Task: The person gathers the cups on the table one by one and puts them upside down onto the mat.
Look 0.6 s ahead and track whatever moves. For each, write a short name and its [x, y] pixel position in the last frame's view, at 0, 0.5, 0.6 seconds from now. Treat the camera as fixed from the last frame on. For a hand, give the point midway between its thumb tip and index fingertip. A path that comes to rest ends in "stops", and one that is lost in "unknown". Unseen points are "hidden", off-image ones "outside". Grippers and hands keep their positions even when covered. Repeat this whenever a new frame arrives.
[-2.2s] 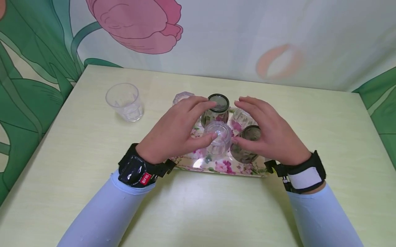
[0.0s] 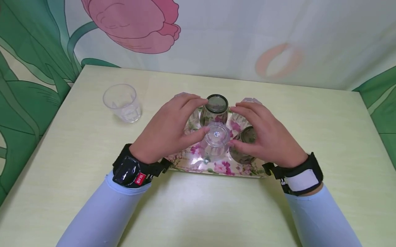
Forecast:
left hand: [202, 116] [193, 108] [191, 107]

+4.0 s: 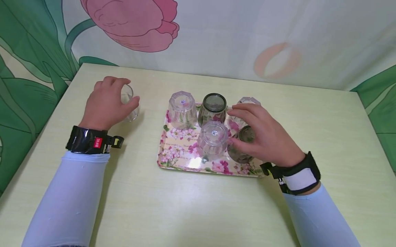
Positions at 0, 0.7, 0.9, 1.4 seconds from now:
clear faceted plastic cup: [125, 102] [125, 98] [126, 95] [135, 91]
left hand: [136, 93] [136, 90] [135, 88] [138, 83]

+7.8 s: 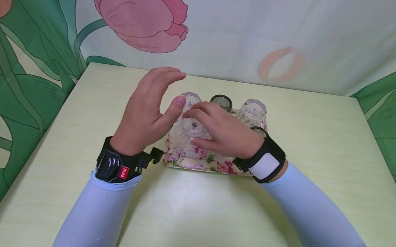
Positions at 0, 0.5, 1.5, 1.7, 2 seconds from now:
left hand: [182, 90] [184, 94] [189, 97] stops
right hand: [185, 129] [181, 131] [180, 131] [184, 129] [196, 124]

